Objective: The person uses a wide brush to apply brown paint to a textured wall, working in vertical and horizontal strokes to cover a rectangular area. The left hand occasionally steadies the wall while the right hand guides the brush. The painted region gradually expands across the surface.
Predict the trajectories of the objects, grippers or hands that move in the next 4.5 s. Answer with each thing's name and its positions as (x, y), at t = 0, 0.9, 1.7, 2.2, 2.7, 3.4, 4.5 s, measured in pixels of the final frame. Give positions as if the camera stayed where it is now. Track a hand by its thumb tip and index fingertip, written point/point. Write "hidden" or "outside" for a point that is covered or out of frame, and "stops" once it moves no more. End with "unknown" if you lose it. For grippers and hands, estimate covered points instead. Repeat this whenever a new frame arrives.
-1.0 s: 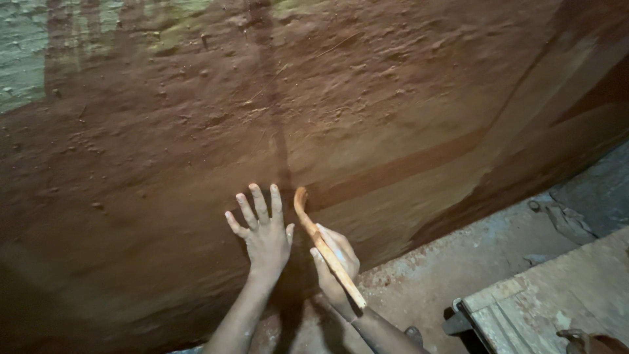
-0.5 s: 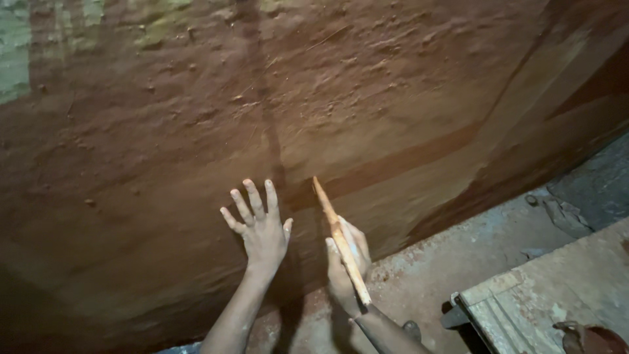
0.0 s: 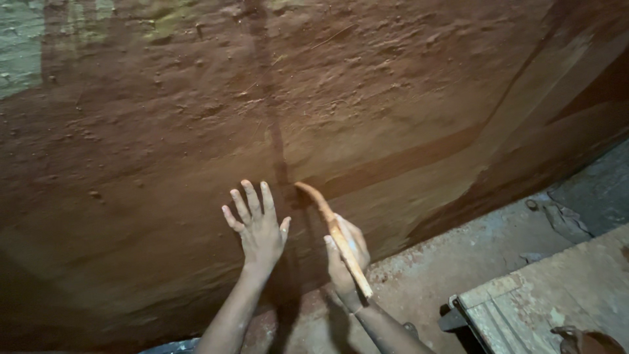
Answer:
wide wooden-handled paintbrush: (338, 236) (340, 236) (326, 238) (348, 236) (350, 231) (357, 229) (318, 241)
right hand: (330, 238)/(337, 219) (331, 239)/(338, 220) (320, 243)/(326, 223) (336, 236)/(347, 217) (340, 233)/(349, 214) (346, 230)/(356, 211) (311, 243)/(316, 222)

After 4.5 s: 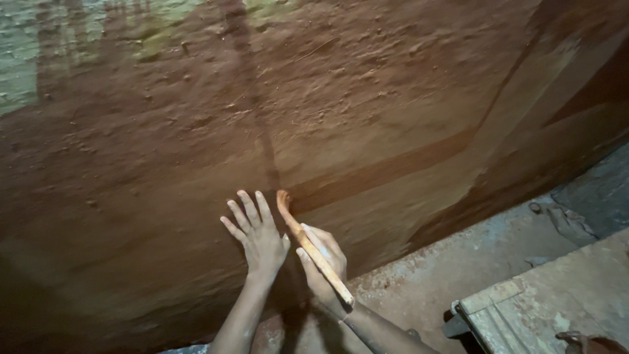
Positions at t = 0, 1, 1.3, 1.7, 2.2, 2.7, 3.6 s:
wide wooden-handled paintbrush: (309, 247) (376, 224) (353, 230) (391, 220) (388, 215) (383, 223) (412, 215)
left hand: (290, 232)/(256, 194) (323, 214)/(294, 181) (330, 214)/(301, 180) (333, 211)/(303, 179) (345, 212)/(317, 181) (354, 212)/(329, 174) (363, 206)/(339, 174)
right hand: (302, 249)/(306, 228) (365, 224)/(373, 207) (347, 232)/(352, 214) (378, 218)/(387, 201) (380, 216)/(387, 199) (376, 219)/(381, 201) (401, 213)/(411, 197)

